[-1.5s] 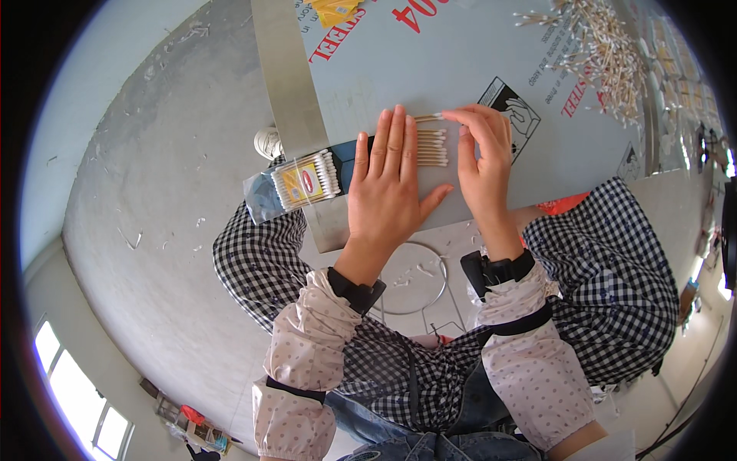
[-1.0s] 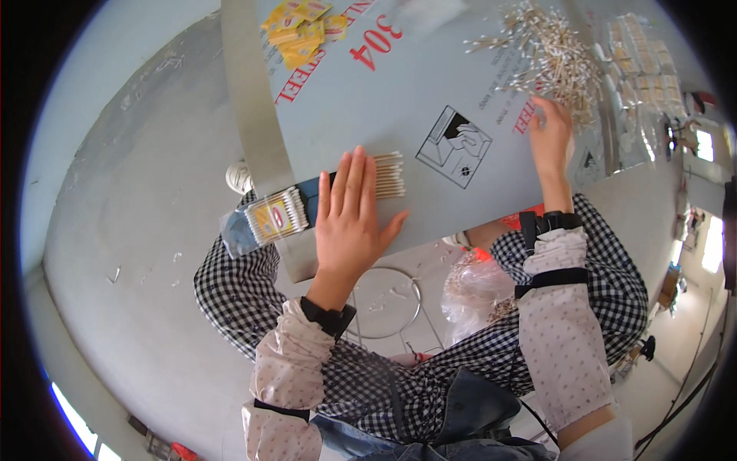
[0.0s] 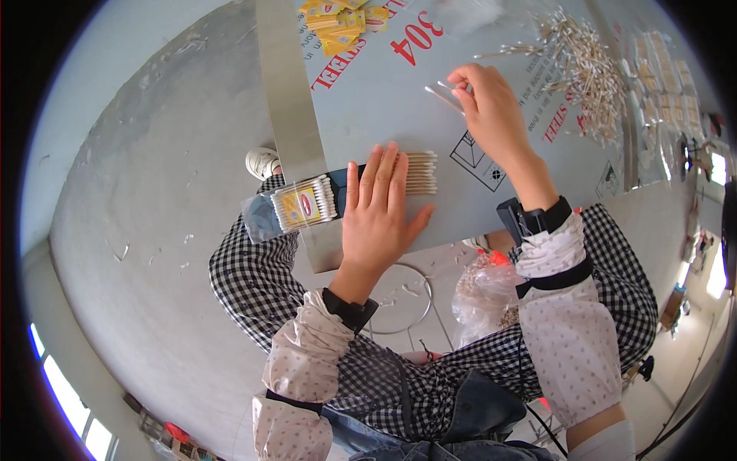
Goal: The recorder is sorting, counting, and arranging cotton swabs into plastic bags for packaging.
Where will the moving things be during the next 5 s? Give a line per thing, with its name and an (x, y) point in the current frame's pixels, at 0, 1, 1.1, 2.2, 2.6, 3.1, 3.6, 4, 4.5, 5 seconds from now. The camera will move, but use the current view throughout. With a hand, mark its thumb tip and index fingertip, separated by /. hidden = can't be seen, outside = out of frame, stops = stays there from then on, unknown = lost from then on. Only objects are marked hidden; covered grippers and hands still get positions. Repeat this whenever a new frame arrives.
right hand: (456, 92)/(455, 85) (438, 139)/(435, 135) (441, 136)/(437, 132) (441, 145)/(441, 137) (436, 154)/(436, 142) (570, 197)/(571, 192) (482, 108)/(479, 100) (466, 109)/(462, 104) (486, 138)/(466, 124) (468, 151)/(438, 119)

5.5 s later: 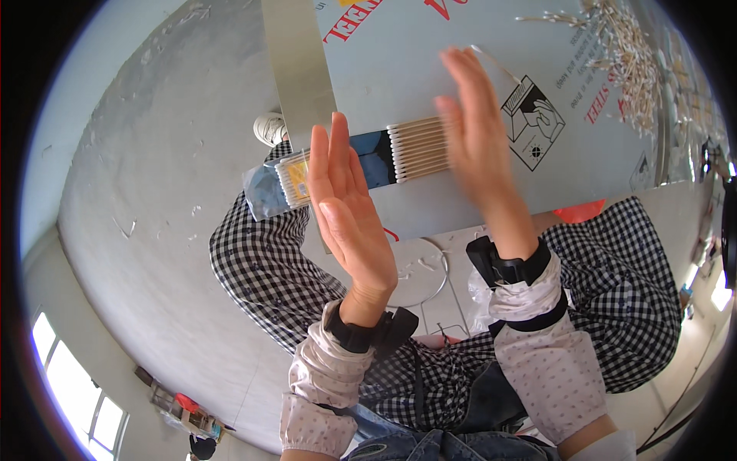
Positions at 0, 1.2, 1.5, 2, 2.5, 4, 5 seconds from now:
row of aligned cotton swabs: (419, 149) (424, 144) (424, 134) (427, 140) (415, 154) (375, 156) (354, 162)
clear swab bag with yellow label: (286, 186) (286, 186) (286, 186) (286, 186) (286, 186) (327, 172) (334, 169)
left hand: (308, 200)/(315, 124) (458, 201)/(410, 129) (462, 194)/(406, 120) (460, 201)/(408, 126) unknown
right hand: (443, 95)/(451, 53) (475, 141)/(475, 134) (475, 138)/(474, 133) (483, 116)/(479, 107) (412, 108)/(407, 69) (389, 113)/(364, 70) (360, 132)/(319, 94)

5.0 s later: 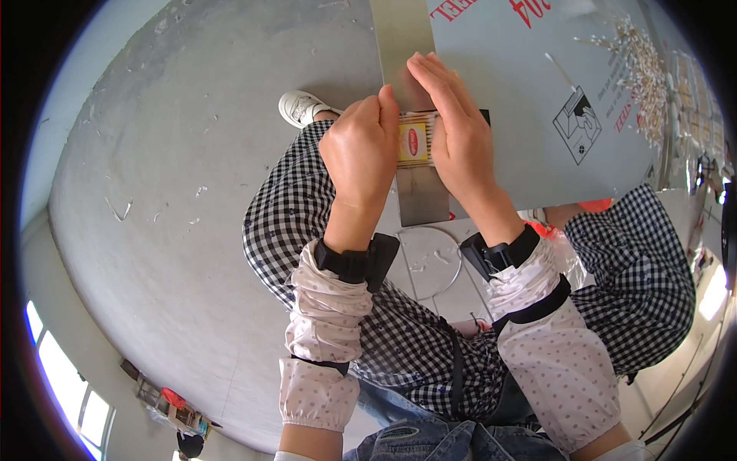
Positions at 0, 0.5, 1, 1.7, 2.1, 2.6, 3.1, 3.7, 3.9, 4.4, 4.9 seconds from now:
clear swab bag with yellow label: (404, 142) (391, 142) (389, 126) (368, 154) stops
loose bunch of cotton swabs: hidden hidden hidden (570, 41) (548, 50) (532, 98) (533, 113) (532, 112) (531, 112) (543, 111) (545, 112)
left hand: (391, 93)/(379, 126) (373, 90)/(360, 112) (424, 162)/(420, 142) (531, 90)/(546, 75) (531, 88)/(541, 76) (538, 128)/(528, 73) (546, 147)/(524, 93) (519, 152)/(521, 108) (537, 148)/(518, 90) (555, 138)/(523, 76) unknown
right hand: (439, 108)/(415, 63) (522, 69)/(502, 42) unknown

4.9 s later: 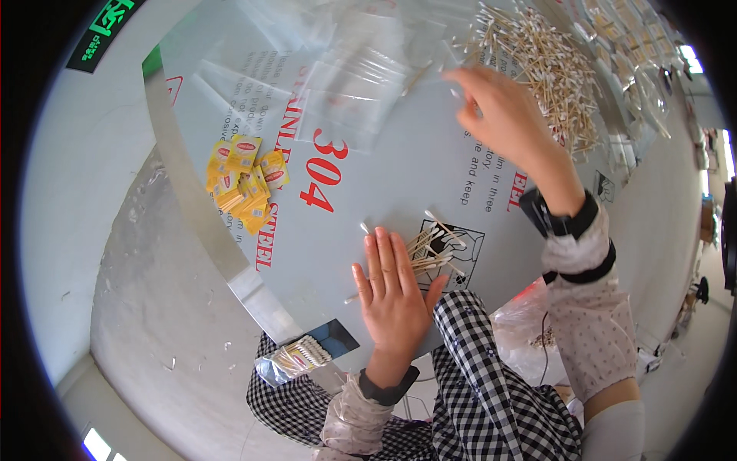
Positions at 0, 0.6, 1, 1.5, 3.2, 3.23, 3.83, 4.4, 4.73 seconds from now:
loose bunch of cotton swabs: (424, 252) (426, 253) (422, 258) (403, 268) (428, 250) (428, 252) (429, 263) (422, 235) (409, 248)
single cotton swab: (367, 230) (367, 230) (367, 230) (367, 230) (441, 194) (437, 197) (397, 238) hidden hidden
single cotton swab: hidden (402, 203) (420, 216) (420, 216) (420, 216) (420, 216) (386, 247) hidden hidden
right hand: (469, 108)/(466, 94) (429, 195)/(435, 192) (579, 267)/(582, 264) (413, 259)/(415, 246) (471, 202)/(470, 194) (470, 194)/(469, 190) (417, 240)/(418, 237) (480, 216)/(476, 205) (486, 209)/(477, 184)

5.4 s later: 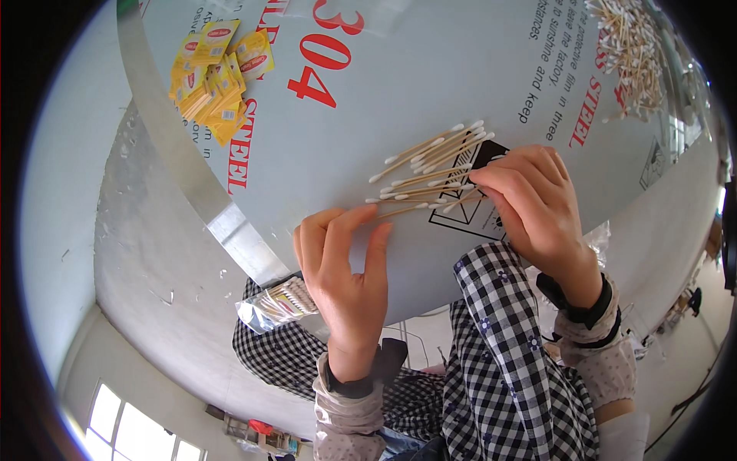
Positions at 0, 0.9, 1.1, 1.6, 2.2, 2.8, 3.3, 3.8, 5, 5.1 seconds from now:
loose bunch of cotton swabs: (431, 173) (430, 173) (432, 170) (440, 167) (438, 170) (429, 170) (418, 173) (424, 169) (412, 166) (413, 166)
left hand: (380, 226)/(370, 215) (407, 230)/(403, 228) (436, 215)/(434, 210) (409, 191)/(405, 187) (407, 190)/(403, 185) (404, 215)/(400, 209) (395, 200)/(390, 192) (418, 211)/(411, 206) stops
right hand: (497, 189)/(486, 173) (490, 217)/(486, 210) (495, 210)/(495, 206) (483, 180)/(483, 166) (474, 193)/(469, 183) (458, 185)/(446, 166) (453, 183)/(438, 157) (455, 200)/(440, 178) (446, 195)/(428, 166) (449, 196)/(428, 169)

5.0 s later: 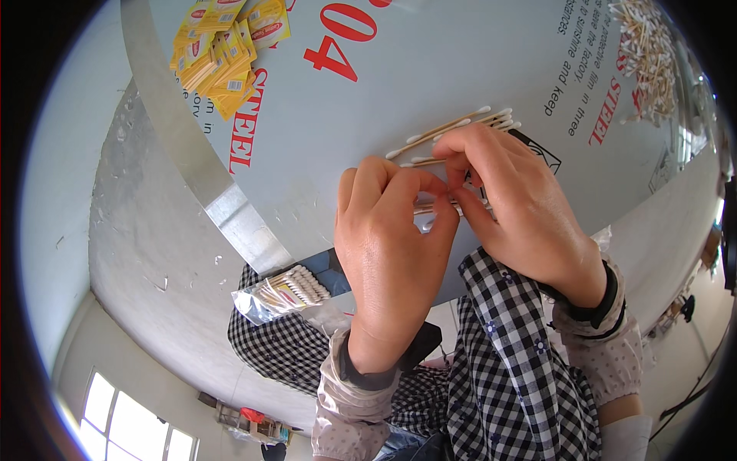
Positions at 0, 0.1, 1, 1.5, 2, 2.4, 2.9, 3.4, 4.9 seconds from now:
loose bunch of cotton swabs: (435, 152) (436, 152) (478, 165) (478, 165) (478, 165) (478, 165) (478, 165) (478, 165) (461, 146)
left hand: (436, 202)/(432, 192) (437, 201)/(433, 192) (411, 179)/(408, 174) (472, 233)/(478, 227) (419, 239)/(423, 233) (402, 240)/(405, 235) (413, 241)/(418, 235) (386, 211)/(379, 187) (370, 124)/(371, 63)
right hand: (465, 185)/(452, 152) (469, 186)/(453, 157) (528, 212)/(534, 209) (528, 249)/(525, 232) (644, 237)/(648, 229) (640, 126)/(635, 101) (633, 91)/(631, 67) (459, 118)/(463, 104) (489, 92)/(479, 72)

